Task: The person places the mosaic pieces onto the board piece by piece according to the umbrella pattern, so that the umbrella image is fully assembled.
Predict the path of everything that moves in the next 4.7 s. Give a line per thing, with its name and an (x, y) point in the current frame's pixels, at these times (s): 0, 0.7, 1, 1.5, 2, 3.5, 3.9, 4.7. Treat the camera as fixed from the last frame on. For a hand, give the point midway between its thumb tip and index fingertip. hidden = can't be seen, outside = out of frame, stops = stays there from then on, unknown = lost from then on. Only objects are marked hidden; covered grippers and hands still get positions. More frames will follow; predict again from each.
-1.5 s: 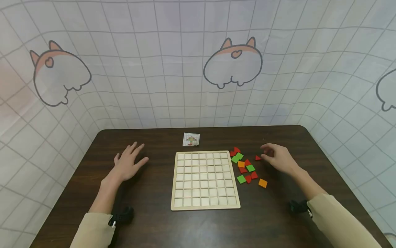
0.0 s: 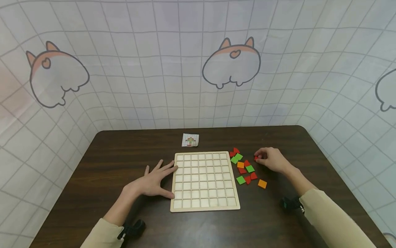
red triangle tile: (256, 158) (247, 155) (236, 153) (221, 157) (210, 160) (202, 164) stops
right hand: (253, 157) (244, 155) (233, 155) (219, 158) (209, 160) (202, 161) (208, 159) (229, 151)

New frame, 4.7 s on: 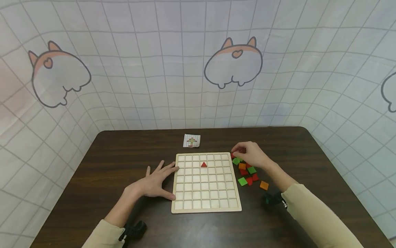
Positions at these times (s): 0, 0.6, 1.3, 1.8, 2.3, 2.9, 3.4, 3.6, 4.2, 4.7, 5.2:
red quarter-circle tile: (238, 151) (238, 151) (240, 151) (242, 151) (242, 151) (239, 148) (227, 153) (222, 156) (208, 166) (201, 169) (198, 170)
right hand: (231, 152) (236, 149) (239, 150) (241, 150) (241, 150) (238, 147) (226, 152) (221, 155) (208, 165) (200, 168) (198, 169)

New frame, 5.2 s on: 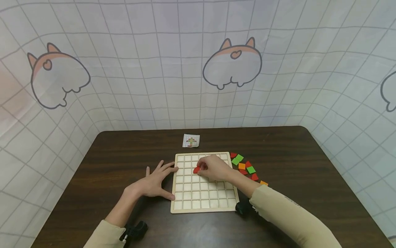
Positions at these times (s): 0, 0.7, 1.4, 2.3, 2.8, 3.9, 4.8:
green square tile: (239, 158) (239, 158) (239, 158) (239, 158) (239, 157) (238, 154) (218, 162)
right hand: (197, 169) (195, 170) (211, 164) (238, 154) (239, 155) (236, 154) (218, 162)

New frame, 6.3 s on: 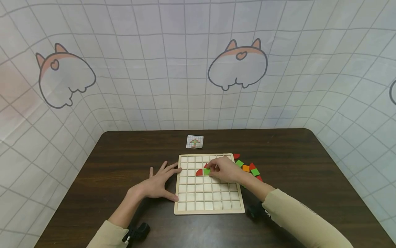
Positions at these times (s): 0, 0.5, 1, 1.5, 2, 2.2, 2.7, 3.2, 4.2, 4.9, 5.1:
red quarter-circle tile: (237, 156) (237, 156) (237, 156) (237, 156) (236, 156) (238, 156) (238, 154) (239, 153) (229, 159) (220, 166) (218, 168)
right hand: (207, 170) (210, 169) (222, 163) (233, 154) (234, 154) (235, 153) (235, 153) (235, 153) (225, 158) (216, 166) (215, 168)

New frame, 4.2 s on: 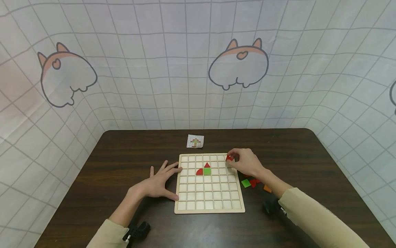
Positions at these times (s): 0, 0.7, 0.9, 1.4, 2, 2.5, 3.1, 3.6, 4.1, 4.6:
red quarter-circle tile: (230, 158) (220, 165) (218, 167) (216, 170) stops
right hand: (225, 158) (216, 165) (215, 167) (213, 169) (213, 170) (215, 169) (231, 162) (240, 160) (249, 160) (251, 158)

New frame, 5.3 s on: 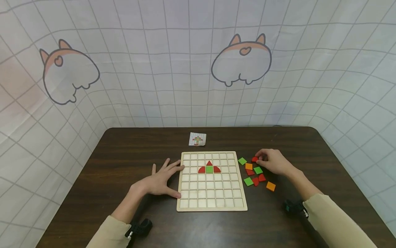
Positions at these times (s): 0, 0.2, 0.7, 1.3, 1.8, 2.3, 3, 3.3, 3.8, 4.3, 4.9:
red quarter-circle tile: (255, 159) (253, 158) (241, 160) (222, 165) (212, 170) (202, 173) (195, 177) stops
right hand: (253, 158) (252, 157) (240, 159) (221, 164) (212, 169) (202, 172) (196, 175) (194, 176) (198, 174) (214, 170) (232, 162)

